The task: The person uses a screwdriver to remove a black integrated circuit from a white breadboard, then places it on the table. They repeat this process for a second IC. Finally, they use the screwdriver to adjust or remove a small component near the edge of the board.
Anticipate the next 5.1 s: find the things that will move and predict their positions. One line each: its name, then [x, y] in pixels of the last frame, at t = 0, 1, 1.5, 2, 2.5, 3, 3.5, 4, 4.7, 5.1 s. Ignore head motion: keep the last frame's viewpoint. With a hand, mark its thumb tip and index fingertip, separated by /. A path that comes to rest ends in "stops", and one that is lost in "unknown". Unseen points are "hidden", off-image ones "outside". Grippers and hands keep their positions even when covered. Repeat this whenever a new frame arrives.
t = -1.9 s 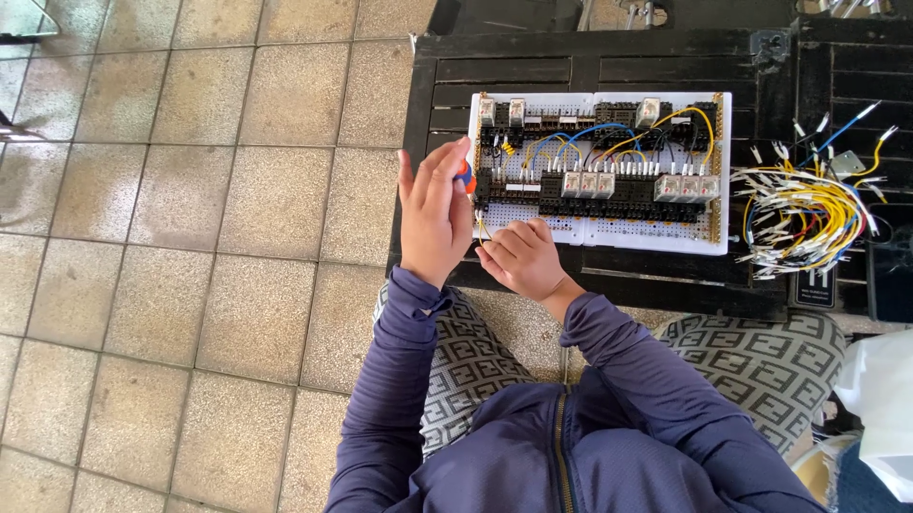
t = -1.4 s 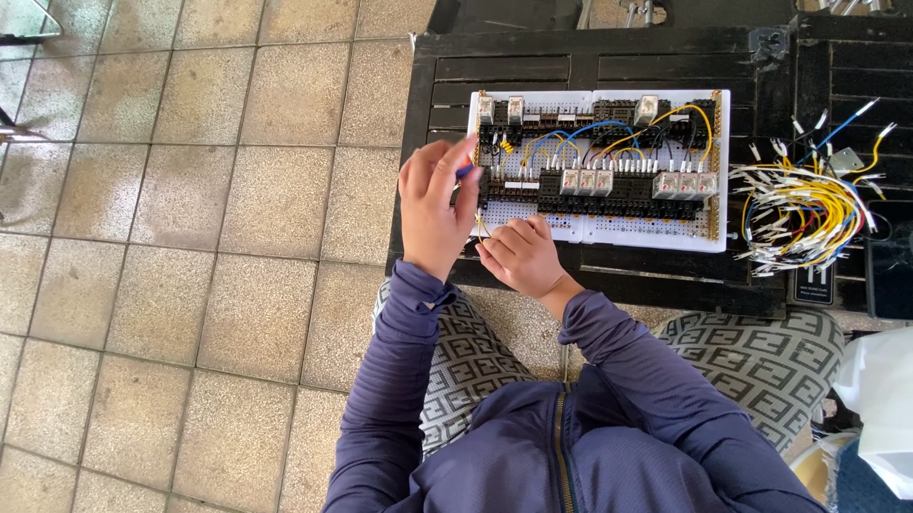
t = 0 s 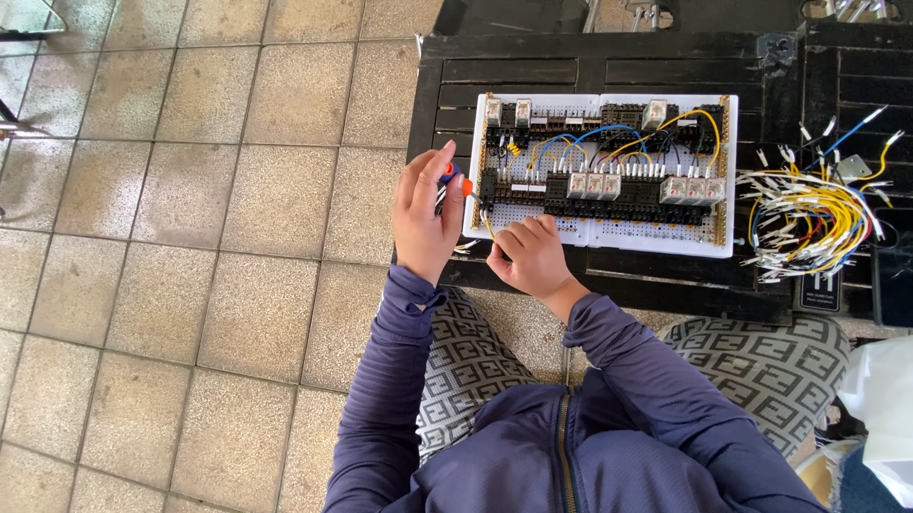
blue and orange screwdriver: [456, 181] [479, 178] [490, 177] [481, 181] [471, 185] [462, 190] [471, 188] [480, 186] [479, 187] [476, 180]
small bunch of yellow, black and white wires: [486, 228] hidden hidden hidden [487, 255] [490, 230] [489, 230] [487, 241] [483, 238] [481, 237]
left hand: [458, 177]/[452, 146] [502, 185]/[493, 180] [499, 181]/[478, 158] [481, 188]/[478, 148] [470, 187]/[476, 159] [459, 187]/[466, 165] [476, 176]/[482, 154] [495, 175]/[472, 134] [496, 176]/[469, 130] [480, 180]/[475, 123]
right hand: [500, 242]/[501, 245] [503, 245]/[501, 246] [502, 244]/[503, 244] [499, 249]/[499, 254] [497, 263]/[502, 268] [496, 239]/[501, 237] [494, 232]/[496, 226] [496, 237]/[500, 238] [490, 247]/[503, 244] [488, 249]/[501, 245]

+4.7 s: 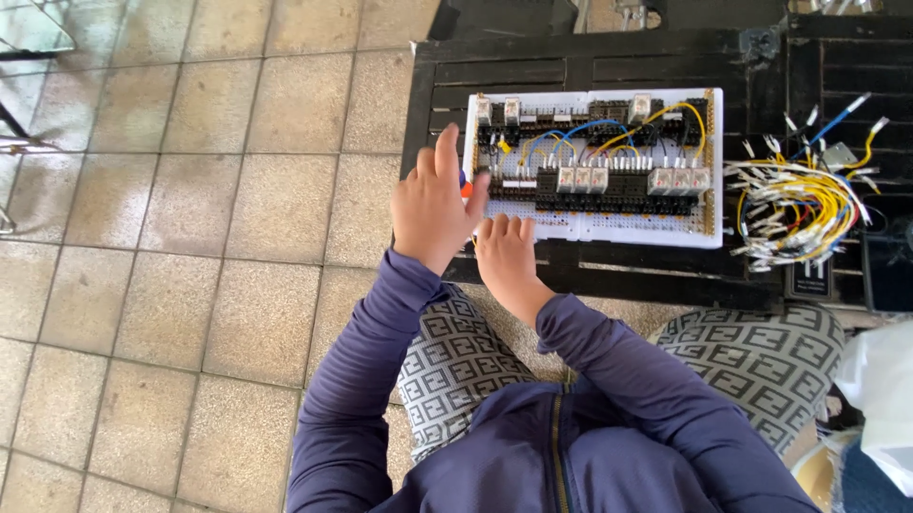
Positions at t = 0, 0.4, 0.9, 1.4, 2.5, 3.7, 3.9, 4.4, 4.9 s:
blue and orange screwdriver: [465, 185] [462, 179] [473, 182] [378, 253] [386, 285] [386, 290] [392, 285] [472, 258] [643, 206]
small bunch of yellow, black and white wires: [475, 238] [473, 237] [475, 241] [430, 220] [430, 220] [402, 166] [615, 121] hidden hidden
left hand: [481, 174]/[453, 130] [466, 178]/[459, 123] [485, 174]/[478, 134] [359, 241]/[340, 230] [371, 274]/[355, 265] [370, 277]/[352, 270] [373, 272]/[356, 260] [488, 247]/[483, 235] [652, 214]/[636, 167]
right hand: [483, 246]/[494, 243] [481, 249]/[493, 244] [484, 260]/[492, 255] [806, 203]/[779, 209] [495, 228]/[481, 216] [456, 154]/[457, 152] [678, 159]/[680, 129] [809, 188]/[861, 164] [694, 196]/[698, 168]

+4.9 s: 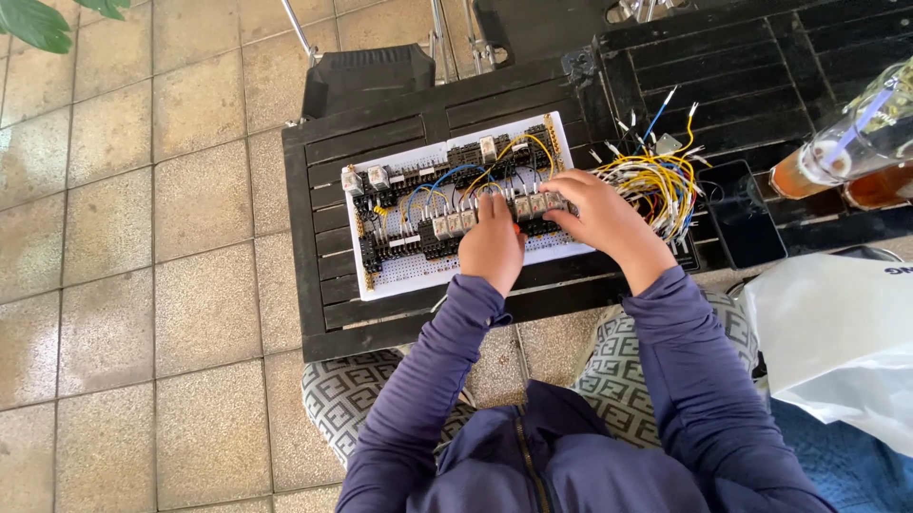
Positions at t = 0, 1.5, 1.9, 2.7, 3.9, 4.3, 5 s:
blue and orange screwdriver: [514, 231] [445, 275] stops
clear cube relay: [555, 200] [595, 115] [595, 124] stops
clear cube relay: [538, 204] [538, 204] [538, 204] [537, 207] [540, 199] [607, 96] [600, 104]
right hand: [547, 215]/[543, 189] [589, 119]/[590, 109] [595, 125]/[595, 103] [533, 220]/[534, 197] [534, 218]/[535, 197] [611, 92]/[609, 86] [575, 110]/[581, 90]

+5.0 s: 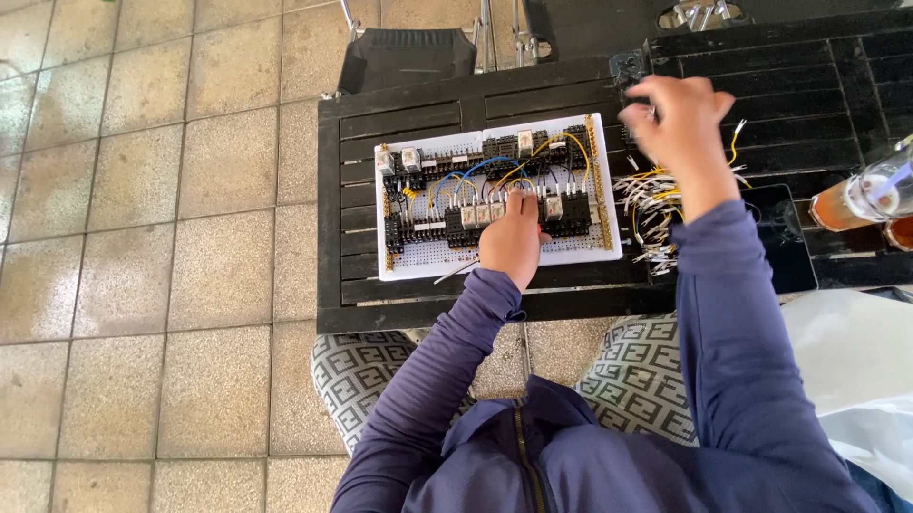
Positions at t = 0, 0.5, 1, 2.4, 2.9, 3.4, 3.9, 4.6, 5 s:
blue and orange screwdriver: [465, 268] [465, 268] [465, 269] [465, 270] [465, 269] [515, 239] [458, 232] stops
clear cube relay: [553, 207] [554, 208] [553, 208] [645, 119] [649, 110] stops
clear cube relay: [496, 212] [496, 212] [496, 212] [496, 212] [496, 212] [497, 212] [497, 212] [498, 216] [550, 153]
left hand: [543, 229]/[531, 199] [549, 234]/[527, 199] [549, 235]/[527, 200] [541, 230]/[529, 201] [534, 233]/[529, 199] [524, 233]/[518, 205] [484, 241]/[461, 204] stops
right hand: [621, 114]/[629, 93] [549, 223]/[549, 198] [544, 222]/[556, 204] [646, 126]/[652, 107] [652, 115]/[648, 97] [523, 204]/[506, 182] [490, 227]/[498, 208] [490, 229]/[497, 209] [552, 165]/[558, 139]

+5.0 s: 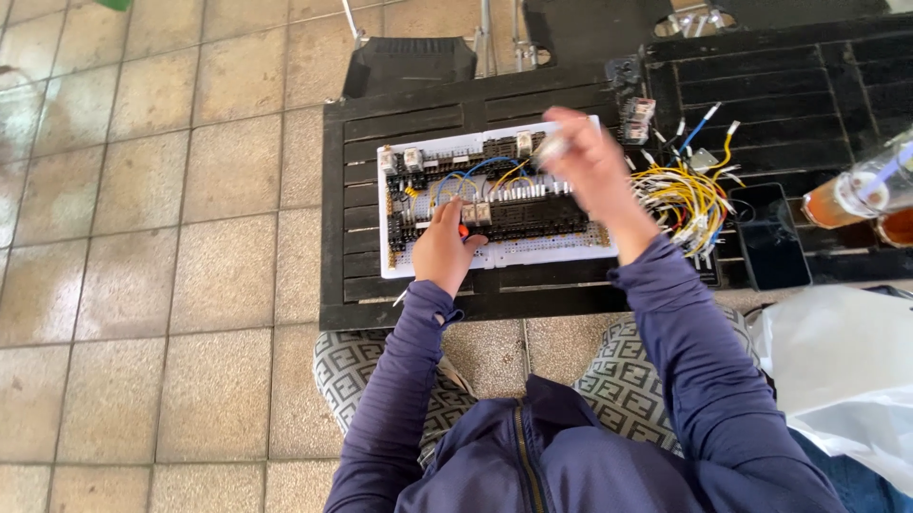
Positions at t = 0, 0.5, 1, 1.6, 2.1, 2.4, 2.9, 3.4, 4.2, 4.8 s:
clear cube relay: [549, 148] [643, 112] [638, 111] [638, 120] stops
clear cube relay: [482, 212] [482, 212] [482, 212] [482, 209] [481, 208] [516, 170] [648, 99] stops
clear cube relay: [468, 214] [468, 214] [468, 214] [468, 214] [468, 214] [468, 214] [468, 214] [468, 214] [466, 216] [634, 109]
right hand: [552, 160]/[557, 134] [633, 128]/[651, 102] [638, 122]/[648, 103] [477, 223]/[481, 196] [478, 216]/[478, 194] [506, 177]/[515, 151] [642, 107]/[641, 74] [616, 102]/[639, 50] [461, 226]/[462, 205] [625, 116]/[636, 101]

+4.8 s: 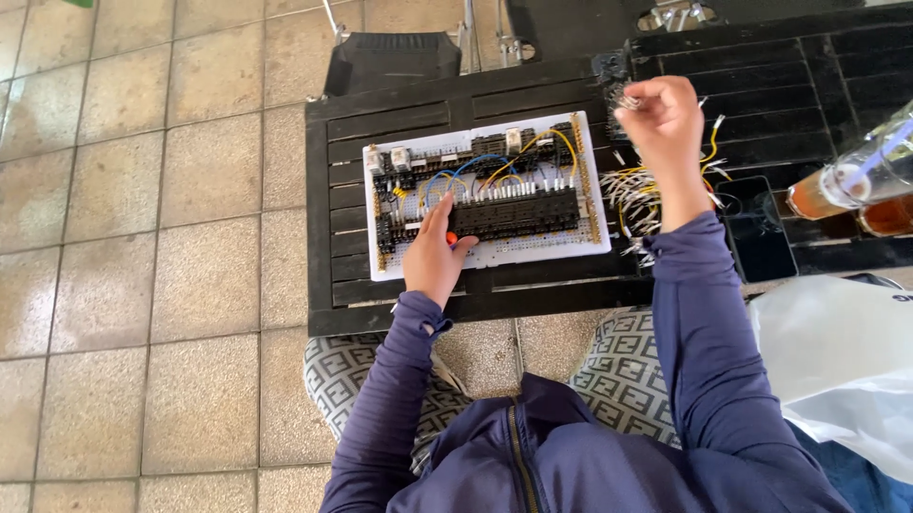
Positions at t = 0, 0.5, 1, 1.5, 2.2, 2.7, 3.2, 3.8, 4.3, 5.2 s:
blue and orange screwdriver: [451, 238] [451, 238] [452, 239] [453, 239] [453, 239] [454, 241] [453, 241] [453, 240] [454, 240] [435, 220]
clear cube relay: [628, 103] [636, 91] stops
left hand: [475, 236]/[448, 194] [474, 236]/[448, 196] [478, 238]/[452, 195] [478, 237]/[452, 195] [478, 239]/[453, 198] [478, 240]/[453, 198] [478, 241]/[453, 200] [476, 239]/[454, 199] [476, 239]/[453, 199] [507, 171]/[491, 142]
right hand: [619, 110]/[630, 94] [630, 119]/[638, 91] [520, 146]/[512, 118] [510, 141]/[513, 122] [515, 141]/[518, 125] [512, 137]/[515, 121] [510, 148]/[511, 129] [510, 148]/[512, 129] [510, 145]/[512, 131] [510, 143]/[513, 124]

